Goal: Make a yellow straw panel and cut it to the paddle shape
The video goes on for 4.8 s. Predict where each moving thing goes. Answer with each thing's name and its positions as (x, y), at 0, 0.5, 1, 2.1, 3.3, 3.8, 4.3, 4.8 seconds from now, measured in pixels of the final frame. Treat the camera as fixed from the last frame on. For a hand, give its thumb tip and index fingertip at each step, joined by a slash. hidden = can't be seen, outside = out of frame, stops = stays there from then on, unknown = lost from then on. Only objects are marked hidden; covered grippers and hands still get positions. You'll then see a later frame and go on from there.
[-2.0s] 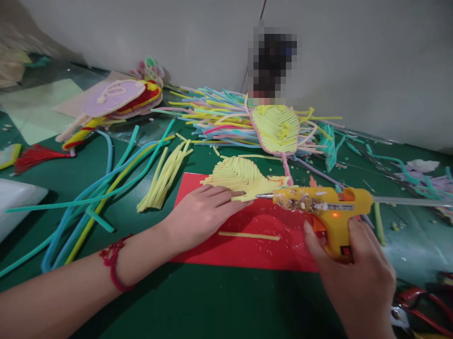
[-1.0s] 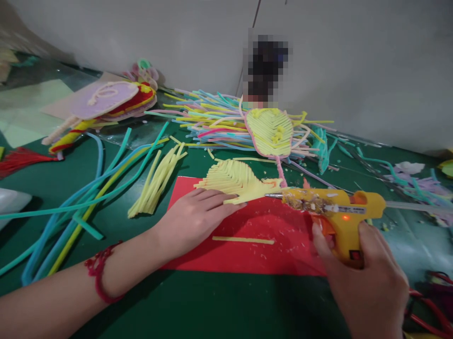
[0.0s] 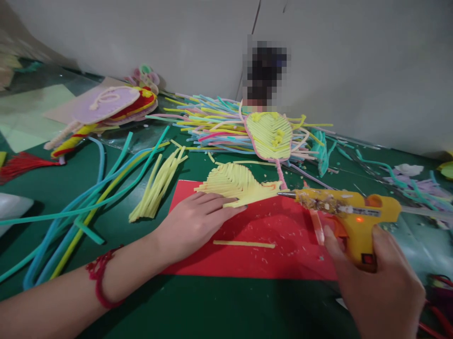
yellow hot glue gun: (357, 215) (363, 214) hidden (373, 225) stops
yellow pipe-cleaner panel: (236, 183) (236, 183) (234, 184) (234, 199) (234, 194) stops
short yellow pipe cleaner: (244, 244) (244, 244) (244, 244) (244, 244) (243, 242) (248, 229) stops
left hand: (223, 214)/(241, 208) (224, 214)/(242, 208) (222, 214)/(239, 209) (216, 229)/(222, 222) (214, 228)/(221, 224) (221, 224)/(225, 221) (225, 225)/(227, 223) (222, 221)/(226, 223)

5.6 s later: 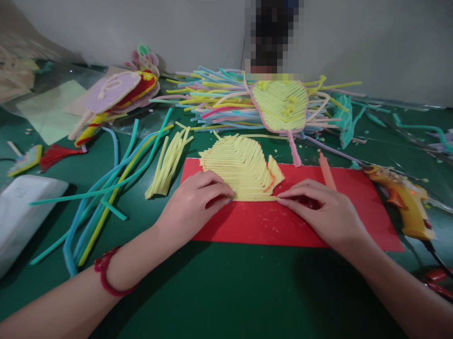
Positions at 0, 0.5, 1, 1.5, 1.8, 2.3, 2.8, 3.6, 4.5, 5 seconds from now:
left hand: (228, 195)/(233, 197) (222, 198)/(226, 195) (224, 197)/(228, 196) (223, 196)/(228, 196) (223, 196)/(228, 196) (225, 195)/(229, 195) (225, 195)/(229, 196) (224, 201)/(232, 192) (240, 229)/(247, 203) (242, 238)/(252, 204)
right hand: (281, 197)/(279, 199) (280, 198)/(279, 199) (281, 197)/(279, 198) (281, 196)/(279, 198) (281, 195)/(279, 197) (281, 195)/(277, 196) (282, 195)/(278, 196) (284, 194)/(280, 195) (288, 197)/(274, 191) (272, 210)/(268, 177)

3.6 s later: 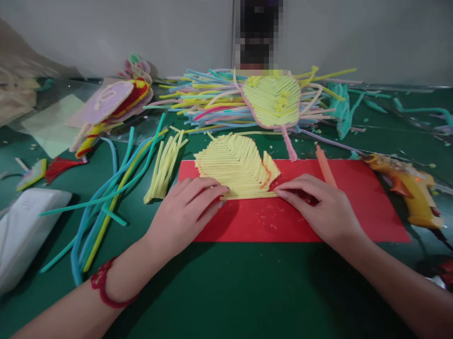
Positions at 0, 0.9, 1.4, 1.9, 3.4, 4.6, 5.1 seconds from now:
pink-edged yellow paddle fan: (273, 102) (273, 102) (273, 102) (273, 102) (269, 102) (239, 94) (239, 94)
orange marker pen: (326, 169) (326, 169) (326, 169) (326, 169) hidden (314, 148) (318, 146)
left hand: (220, 202)/(227, 192) (237, 228)/(243, 201) (239, 237)/(247, 203) (236, 228)/(243, 200) (201, 188)/(213, 177) (197, 186)/(208, 177) (197, 183)/(208, 174)
right hand: (280, 191)/(277, 192) (284, 193)/(270, 188) (269, 208)/(262, 174) (269, 211)/(258, 180) (284, 144)/(286, 151) (324, 157)/(319, 163) (412, 248)/(389, 250)

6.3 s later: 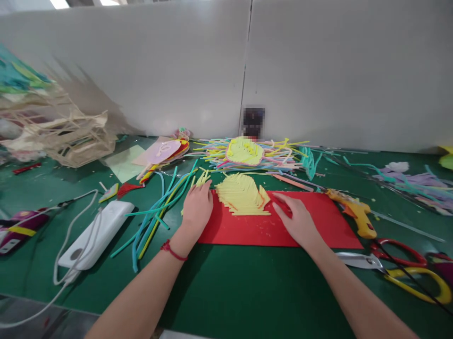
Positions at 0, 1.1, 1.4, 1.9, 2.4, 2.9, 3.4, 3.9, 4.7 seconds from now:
yellow pipe-cleaner panel: (242, 194) (244, 200) (252, 209) (251, 212) (258, 211) (267, 200) (270, 192) (268, 192) (266, 191)
left hand: (208, 192)/(211, 182) (228, 192)/(226, 187) (237, 199)/(237, 194) (232, 194)/(231, 200) (231, 192)/(237, 197) (245, 207)/(248, 205) (256, 226)/(258, 208) (256, 226)/(259, 211) (247, 204)/(248, 194)
right hand: (275, 205)/(273, 196) (273, 208)/(275, 193) (270, 212)/(271, 216) (268, 216)/(271, 221) (274, 210)/(273, 212) (284, 202)/(285, 203) (283, 204)/(283, 196) (280, 205)/(280, 197) (278, 205)/(278, 198)

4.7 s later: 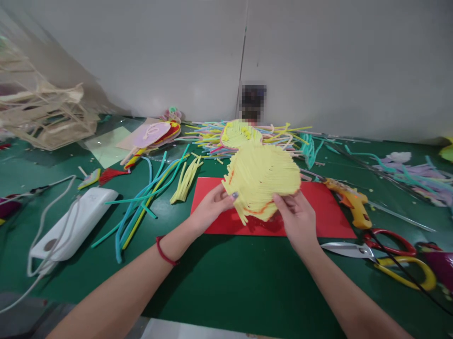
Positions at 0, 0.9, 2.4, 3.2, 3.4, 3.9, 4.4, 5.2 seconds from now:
yellow hot glue gun: (352, 201) (352, 201) (352, 201) (352, 201) (352, 201) (340, 191) (348, 198) (354, 180)
yellow pipe-cleaner panel: (261, 180) (244, 204) stops
pink-edged yellow paddle fan: (241, 135) (241, 135) (241, 135) (253, 120) (263, 133) (233, 182) stops
left hand: (239, 194)/(241, 182) (223, 190)/(218, 185) (242, 155)/(244, 158) (245, 127)/(248, 128) (245, 142)/(243, 145) (218, 187)/(221, 180) stops
right hand: (273, 195)/(274, 188) (275, 195)/(275, 183) (271, 198)/(275, 185) (272, 198)/(275, 185) (272, 198)/(276, 185) (352, 195)/(343, 191) (344, 211)/(357, 201) (361, 190)/(368, 183)

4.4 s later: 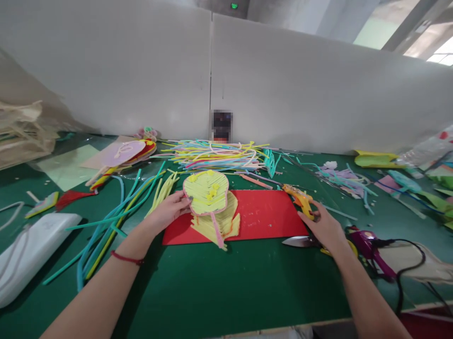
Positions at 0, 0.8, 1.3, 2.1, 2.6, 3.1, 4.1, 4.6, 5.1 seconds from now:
yellow hot glue gun: (302, 201) (304, 186) stops
pink-edged yellow paddle fan: (207, 193) (207, 193) (208, 194) (192, 178) (211, 196) (249, 200) (253, 198) (253, 199) hidden
orange marker pen: (256, 181) (256, 181) (254, 182) (275, 181) (276, 201) (283, 200) (280, 199) (281, 200) hidden
left hand: (196, 201)/(197, 194) (196, 201)/(198, 194) (196, 202)/(197, 197) (182, 196)/(180, 191) (195, 208)/(197, 200) (200, 203)/(201, 197) (201, 210)/(202, 192) (205, 212)/(207, 195) (192, 198)/(200, 192)
right hand: (299, 212)/(308, 202) (309, 193)/(314, 187) (263, 184)/(261, 182) (269, 181)/(275, 164) (257, 190)/(268, 193) (263, 192)/(274, 195) stops

